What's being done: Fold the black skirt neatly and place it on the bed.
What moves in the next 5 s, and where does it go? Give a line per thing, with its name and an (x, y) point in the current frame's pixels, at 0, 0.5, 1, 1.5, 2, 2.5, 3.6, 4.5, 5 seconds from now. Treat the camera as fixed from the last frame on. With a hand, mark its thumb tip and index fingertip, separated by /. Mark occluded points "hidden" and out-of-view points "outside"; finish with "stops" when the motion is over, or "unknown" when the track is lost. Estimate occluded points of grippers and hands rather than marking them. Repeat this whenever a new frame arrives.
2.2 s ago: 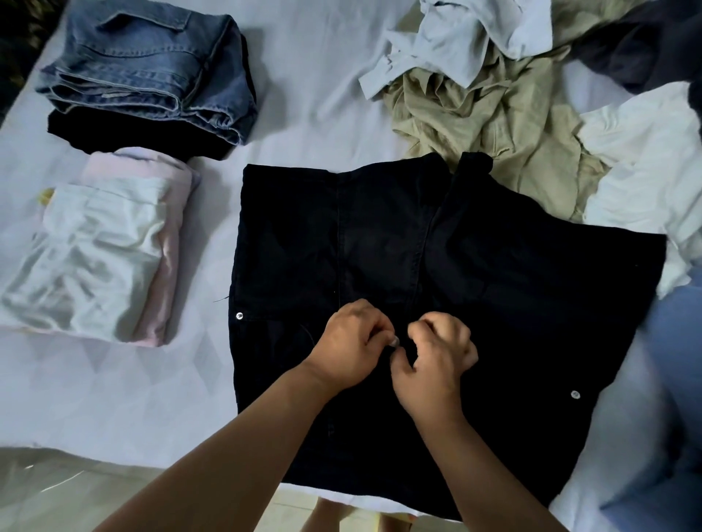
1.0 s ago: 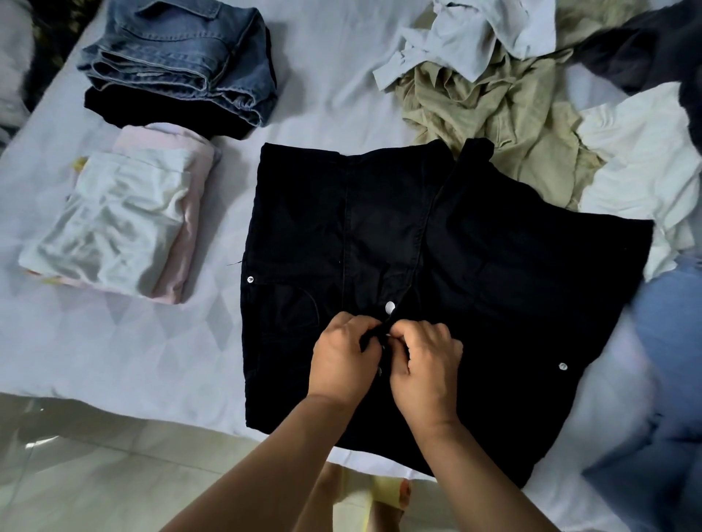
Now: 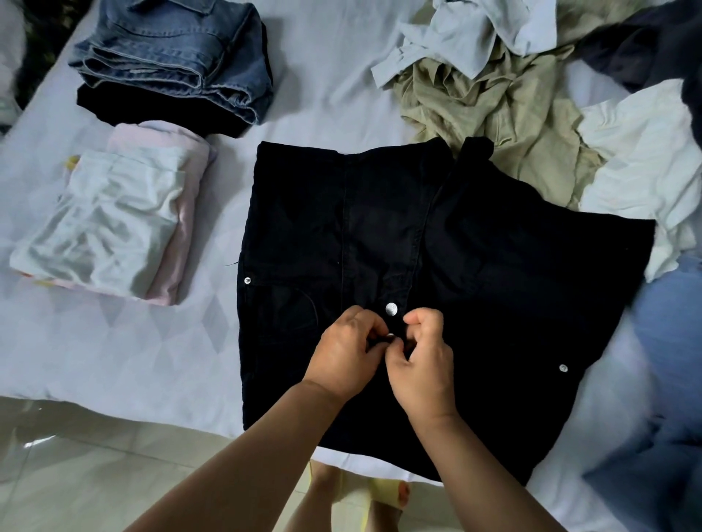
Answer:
left hand: (392, 335)/(387, 331) (385, 323)/(378, 332) (399, 361)/(383, 334) (373, 373)/(374, 364) (353, 347)/(346, 346) (373, 363)/(374, 355) (379, 360)/(378, 361) (368, 394)/(370, 379) (360, 386)/(358, 377)
right hand: (396, 340)/(404, 315) (401, 345)/(397, 316) (417, 350)/(411, 347) (395, 365)/(391, 352) (374, 361)/(376, 347) (389, 366)/(379, 361) (389, 369)/(394, 340) (390, 384)/(401, 384) (374, 392)/(379, 385)

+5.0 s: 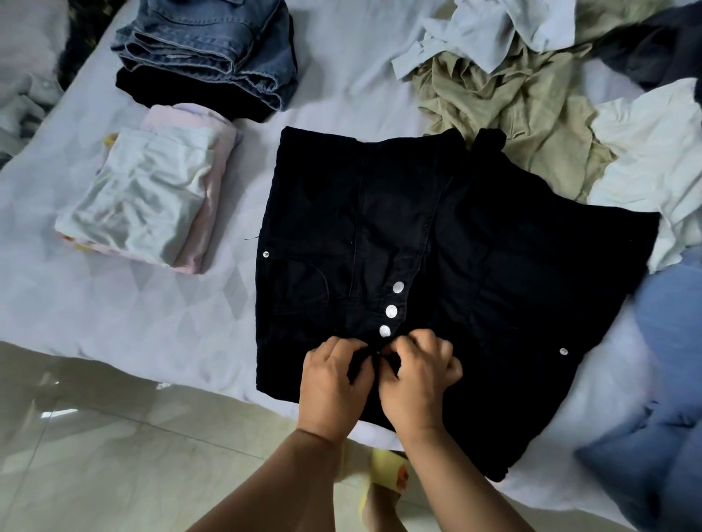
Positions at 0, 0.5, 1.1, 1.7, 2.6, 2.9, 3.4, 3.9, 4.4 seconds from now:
left hand: (368, 355)/(367, 348) (379, 360)/(377, 370) (371, 365)/(373, 367) (381, 357)/(378, 355) (386, 347)/(381, 345) (387, 349)/(375, 353) (385, 354)/(381, 358) (388, 362)/(382, 359) (381, 362)/(374, 353)
right hand: (381, 364)/(386, 357) (390, 375)/(386, 368) (373, 365)/(387, 359) (393, 364)/(398, 337) (390, 360)/(408, 372) (392, 369)/(402, 370) (386, 368)/(411, 382) (385, 376)/(395, 376) (387, 370)/(392, 368)

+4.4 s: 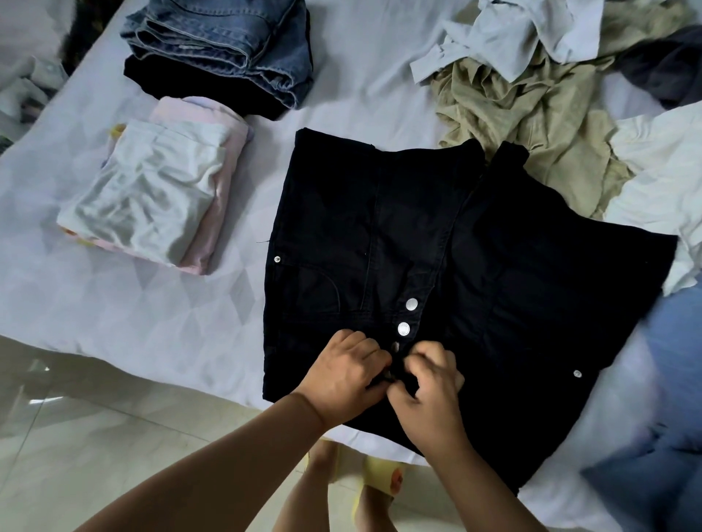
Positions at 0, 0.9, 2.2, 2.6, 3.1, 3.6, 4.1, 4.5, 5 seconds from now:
black buttoned skirt: (444, 301) (445, 301) (446, 288) (452, 276) (446, 293) (450, 308) (394, 295) (342, 260) (358, 269)
left hand: (390, 373)/(382, 363) (290, 383)/(344, 341) (465, 190)/(473, 140) (464, 189)/(465, 134) (473, 246)/(470, 199) (455, 306)/(457, 261) (359, 299)/(358, 274) (242, 274)/(253, 253) (312, 276)/(298, 237)
right hand: (396, 382)/(400, 381) (496, 447)/(468, 392) (497, 208)/(526, 175) (500, 199)/(531, 166) (520, 282)/(534, 265) (566, 361)/(599, 323) (460, 278)/(515, 191) (267, 252)/(282, 173) (362, 281)/(375, 262)

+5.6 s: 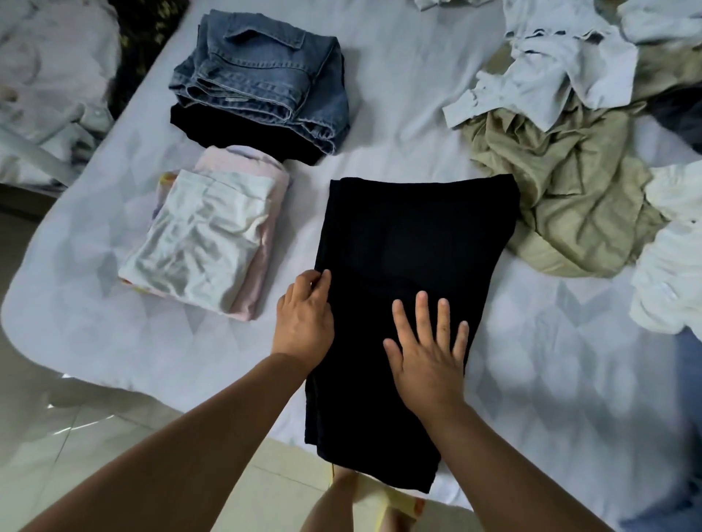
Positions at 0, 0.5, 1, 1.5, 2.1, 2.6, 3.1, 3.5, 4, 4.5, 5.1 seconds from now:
black buttoned skirt: (400, 318) (399, 313) (399, 313) (399, 313) (398, 324) (401, 314) (394, 370) (389, 406) (388, 403) (388, 403) (378, 344)
left hand: (318, 309)/(324, 277) (333, 309)/(348, 273) (305, 377)/(328, 342) (345, 429)/(335, 326) (360, 245)/(347, 186) (351, 216)/(351, 200) (302, 348)/(326, 349) (272, 431)/(312, 435) (388, 432)/(396, 364) (358, 399)/(348, 340) (324, 343)/(321, 262)
right hand: (390, 333)/(402, 309) (390, 358)/(390, 327) (460, 425)/(423, 369) (401, 447)/(409, 353) (462, 263)/(481, 218) (485, 234)/(496, 213) (501, 391)/(494, 377) (504, 496)/(453, 450) (403, 451)/(411, 372) (422, 406)/(451, 359) (420, 348)/(426, 286)

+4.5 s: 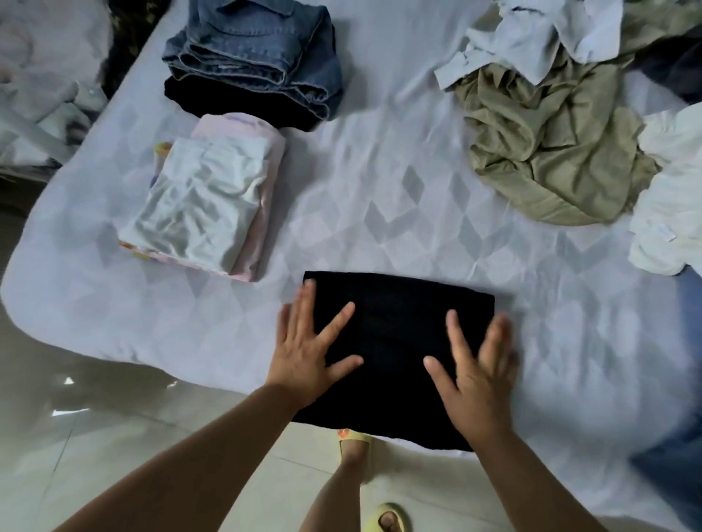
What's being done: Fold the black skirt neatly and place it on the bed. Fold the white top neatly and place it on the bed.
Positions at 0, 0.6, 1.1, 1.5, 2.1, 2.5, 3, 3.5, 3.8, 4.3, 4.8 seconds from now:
black buttoned skirt: (393, 360) (381, 294) (263, 38) (243, 17) (232, 21) stops
white long-sleeved top: (543, 33) (543, 33) (543, 33) (543, 33) (543, 33) (543, 33) (533, 13) (546, 56) (490, 146) (465, 198) (471, 178)
left hand: (364, 352)/(352, 297) (328, 294)/(321, 210) (208, 31)/outside outside (229, 25)/outside (370, 45)/(366, 61) (518, 74)/(525, 32) (583, 83)/(579, 92) (523, 245)/(518, 247) (484, 160)/(472, 136) (514, 85)/(551, 89)
right hand: (428, 353)/(455, 308) (424, 292)/(427, 224) (306, 19)/outside (269, 0)/outside (270, 21)/(289, 5) (438, 69)/(450, 90) (571, 134)/(566, 142) (653, 113)/(625, 126) (566, 172)/(550, 182) (549, 161)/(560, 151) (560, 106)/(570, 111)

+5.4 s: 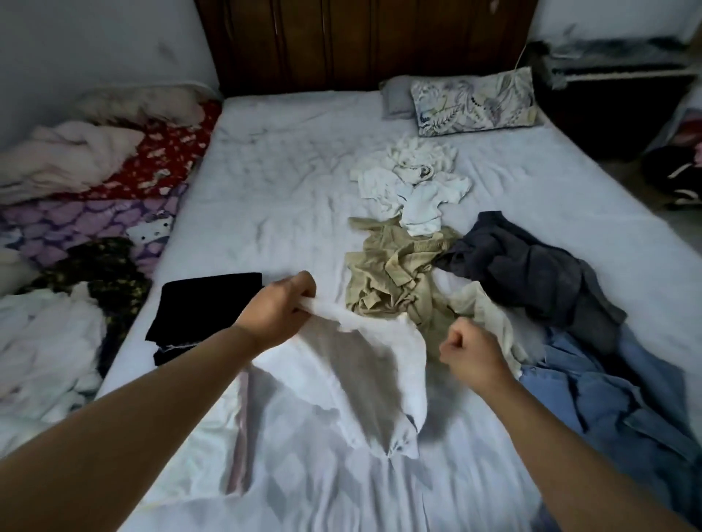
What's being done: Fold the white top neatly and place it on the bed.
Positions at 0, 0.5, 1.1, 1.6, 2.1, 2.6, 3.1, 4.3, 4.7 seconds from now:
white long-sleeved top: (356, 373) (255, 366) (317, 373) (361, 314) (385, 302) (403, 218) (397, 366) (388, 399) (390, 383)
left hand: (306, 306)/(307, 300) (267, 302)/(306, 296) (240, 292)/(261, 273) (256, 272)/(221, 282) (298, 238)/(294, 246) (328, 199)/(326, 196) (323, 430)/(338, 400) (316, 344)/(297, 328) (332, 334)/(339, 315)
right hand: (448, 349)/(454, 347) (363, 347)/(361, 336) (398, 298)/(396, 305) (443, 266)/(462, 279) (483, 233)/(484, 243) (504, 190)/(502, 180) (478, 447)/(478, 449) (389, 377)/(388, 359) (395, 357)/(396, 348)

